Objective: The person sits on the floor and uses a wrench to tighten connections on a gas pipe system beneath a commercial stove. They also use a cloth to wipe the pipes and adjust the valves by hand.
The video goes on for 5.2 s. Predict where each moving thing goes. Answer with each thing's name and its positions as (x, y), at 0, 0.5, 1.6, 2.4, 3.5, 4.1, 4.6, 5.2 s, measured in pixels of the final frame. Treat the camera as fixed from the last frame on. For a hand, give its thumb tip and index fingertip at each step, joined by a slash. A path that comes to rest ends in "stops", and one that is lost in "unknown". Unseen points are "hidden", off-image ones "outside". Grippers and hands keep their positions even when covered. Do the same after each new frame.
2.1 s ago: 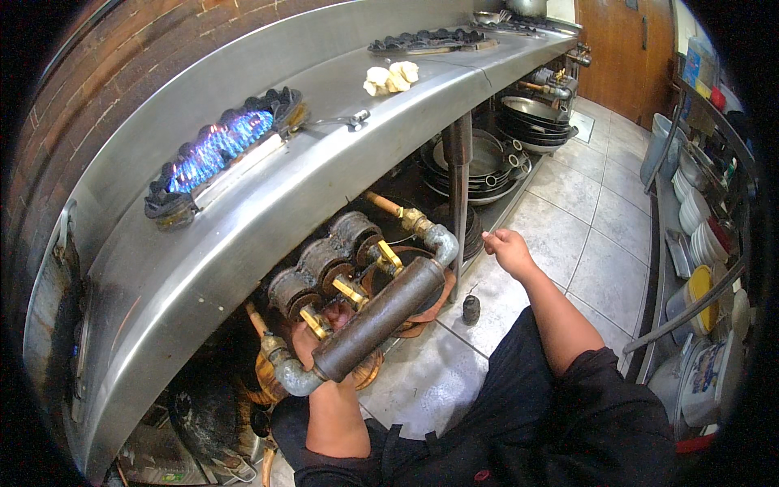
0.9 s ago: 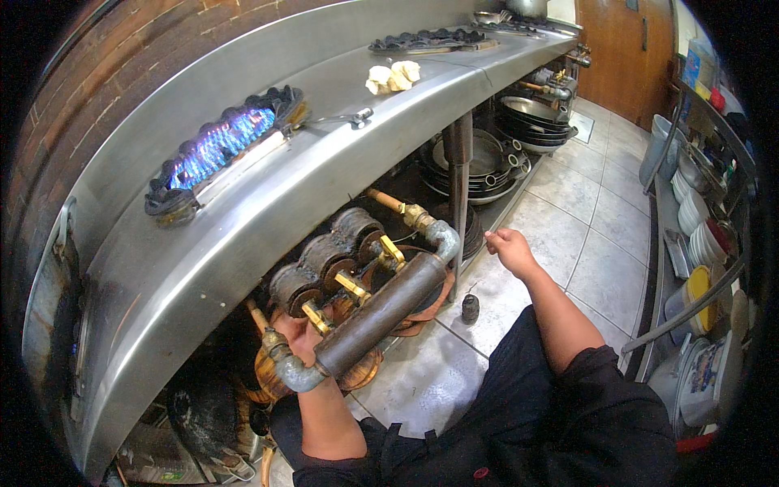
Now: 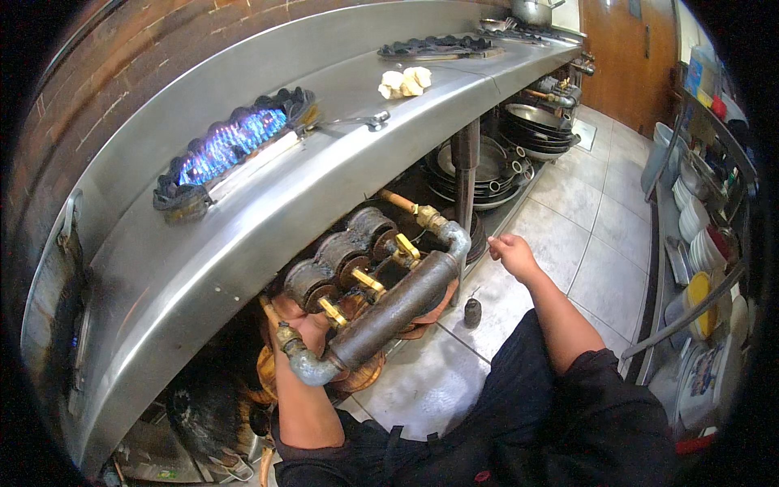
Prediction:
crumpled pale yellow cloth: (404, 83) (404, 83) (404, 83) (496, 238) hidden (428, 296) (448, 264) (441, 276)
left hand: (326, 313)/(314, 285) (294, 317)/(298, 290) (355, 306)/(346, 314) (411, 299)/(412, 285) (416, 293)/(413, 283) (423, 296)/(429, 292) (423, 299)/(435, 277) (420, 301)/(432, 273)
right hand: (491, 240)/(495, 254) (484, 241)/(489, 255) (363, 60)/(391, 52) (498, 226)/(485, 224) (424, 276)/(399, 292) (426, 278)/(424, 293) (438, 268)/(437, 261) (450, 253)/(428, 267)

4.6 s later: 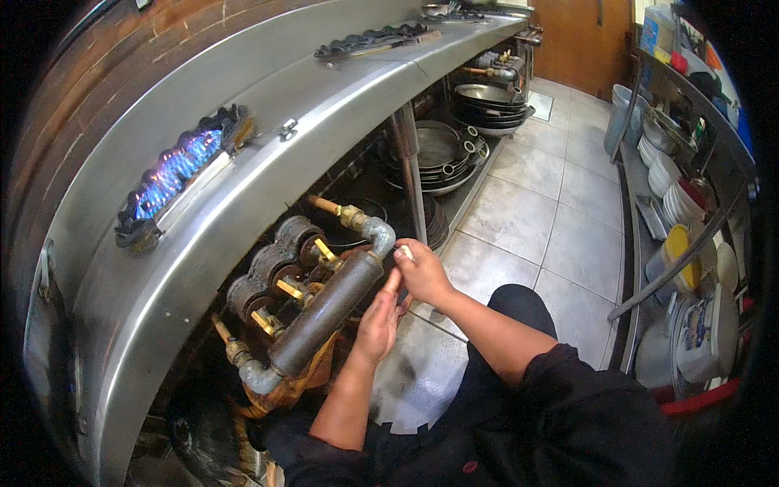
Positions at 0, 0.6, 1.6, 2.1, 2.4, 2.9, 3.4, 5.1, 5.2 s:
silver combination wrench: (269, 135) (269, 135) (264, 123) (439, 132) (371, 241) (368, 266) (351, 234) (384, 246) (383, 251)
crumpled pale yellow cloth: (405, 254) (398, 267) hidden hidden (291, 377) (308, 374) (301, 381) hidden hidden
left hand: (383, 294)/(394, 270) (377, 296)/(387, 266) (353, 294)/(364, 290) (296, 320)/(302, 316) (283, 363)/(291, 363) (304, 358)/(311, 360) (298, 363)/(305, 365) (302, 360)/(304, 358) (302, 359)/(304, 357)
right hand: (396, 260)/(394, 253) (406, 243)/(386, 260) (282, 102)/(258, 100) (432, 119)/(422, 122) (362, 242)/(371, 247) (367, 249)/(360, 242) (332, 233)/(323, 256) (353, 251)/(350, 258) (353, 255)/(353, 260)

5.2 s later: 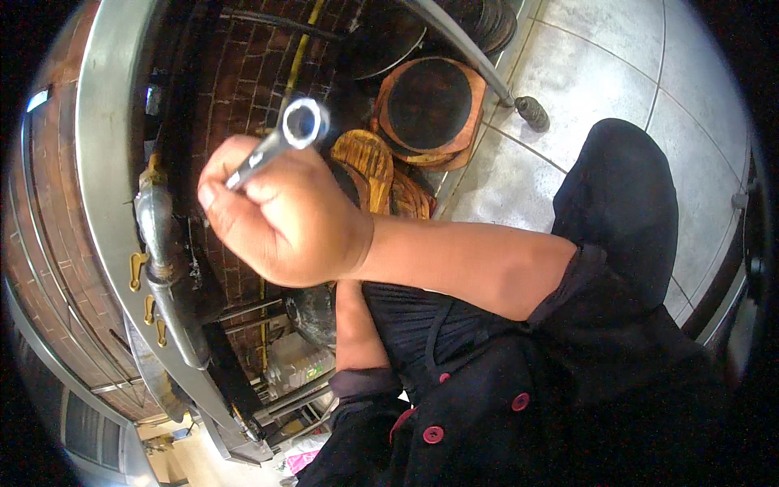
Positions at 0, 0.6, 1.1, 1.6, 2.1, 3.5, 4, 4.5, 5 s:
silver combination wrench: (254, 162) (223, 141) (248, 178) (220, 135) (253, 173) (221, 129) (253, 157) (219, 144) (250, 164)
left hand: (360, 223)/(365, 218) (364, 228)/(372, 229) (358, 224)/(362, 225) (363, 226)/(372, 227) (357, 231)/(370, 224) (367, 229)/(374, 231) (366, 223)/(356, 215) (367, 228)/(373, 229) (364, 221)/(362, 218)
right hand: (211, 201)/(220, 202) (209, 142)/(207, 166) (207, 221)/(213, 211) (200, 153)/(203, 165) (207, 214)/(211, 211) (204, 158)/(203, 177) (204, 203)/(212, 208) (199, 157)/(202, 186) (199, 206)/(204, 209)

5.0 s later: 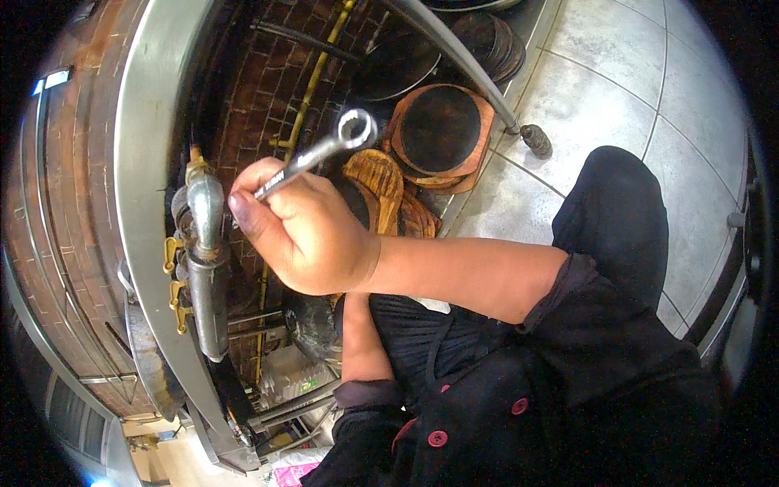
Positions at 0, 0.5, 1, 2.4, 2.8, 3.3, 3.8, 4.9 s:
silver combination wrench: (288, 172) (256, 143) (293, 180) (302, 141) (359, 141) (350, 212) (277, 233) (236, 282)
crumpled pale yellow cloth: (381, 257) (380, 258) hidden hidden hidden (335, 217) (284, 247) (243, 295)
left hand: (371, 239)/(370, 236) (375, 246)/(379, 247) (375, 240)/(375, 238) (376, 245)/(373, 241) (381, 239)/(383, 239) (341, 211)/(346, 206) (271, 242)/(266, 226) (222, 296)/(229, 280)
right hand: (239, 204)/(240, 208) (234, 159)/(237, 184) (236, 206)/(239, 206) (239, 188)/(246, 207) (327, 139)/(305, 135) (357, 212)/(351, 201) (418, 150)/(424, 136) (578, 79)/(591, 87)

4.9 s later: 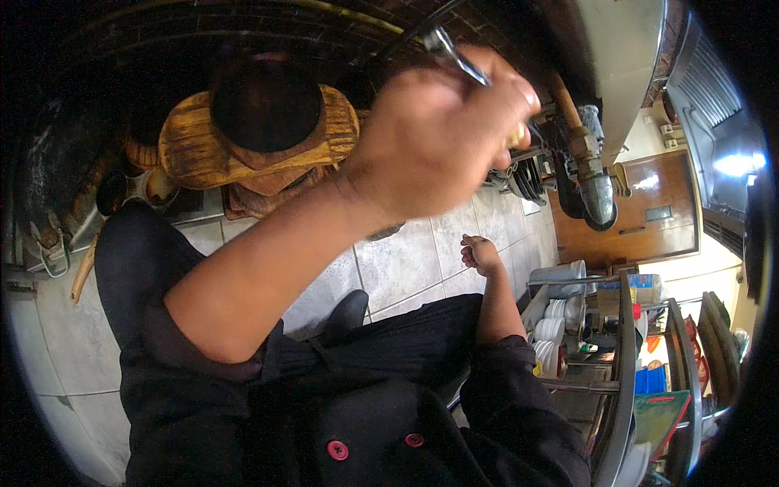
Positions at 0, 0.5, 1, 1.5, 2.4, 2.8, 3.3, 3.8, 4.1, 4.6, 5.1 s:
silver combination wrench: (477, 75) (466, 99) (482, 63) (504, 72) (482, 80) (503, 84) hidden hidden hidden (392, 215) (276, 258)
crumpled pale yellow cloth: (516, 134) (503, 123) (491, 113) (490, 92) (484, 122) (469, 82) (476, 93) (443, 97) (355, 83) (392, 247) hidden
left hand: (526, 92)/(528, 110) (493, 115)/(502, 122) (501, 71)/(520, 85) (506, 58)/(518, 78) (493, 79)/(512, 95) (473, 38)/(501, 68) (483, 52)/(502, 75) (431, 46)/(455, 60) (355, 46)/(370, 47) (403, 229)/(402, 235) (645, 233)/(629, 175)
right hand: (465, 236)/(463, 245) (462, 231)/(460, 239) (463, 234)/(461, 243) (462, 235)/(461, 242) (460, 233)/(458, 241) (463, 236)/(461, 245) (459, 235)/(456, 243) (456, 224)/(452, 232) (465, 216)/(460, 224) (396, 261)/(389, 243) (310, 284)/(299, 270)

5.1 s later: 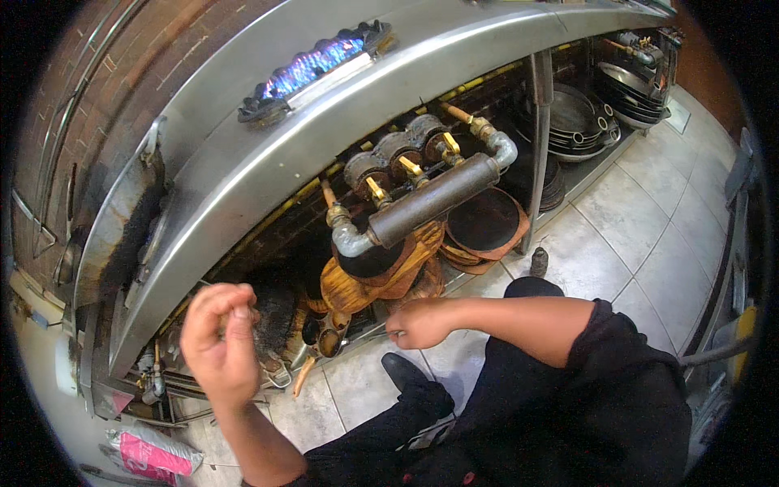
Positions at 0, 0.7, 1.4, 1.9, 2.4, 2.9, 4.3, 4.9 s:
silver combination wrench: (377, 334) (390, 330) (393, 342) (399, 330) (404, 321) (408, 312) (418, 308) (419, 306)
left hand: (245, 305)/(249, 294) (378, 184)/(360, 182) (466, 142)/(435, 139) (468, 330)/(442, 319) (384, 467)/(344, 448) (124, 395)/(126, 405) (146, 379)/(145, 386) (150, 375)/(148, 381)
right hand: (402, 343)/(404, 337) (421, 334)/(422, 325) (415, 342)/(417, 332) (409, 336)/(410, 324) (422, 317)/(419, 306) (420, 317)/(420, 308) (436, 309)/(445, 301) (435, 309)/(444, 300)

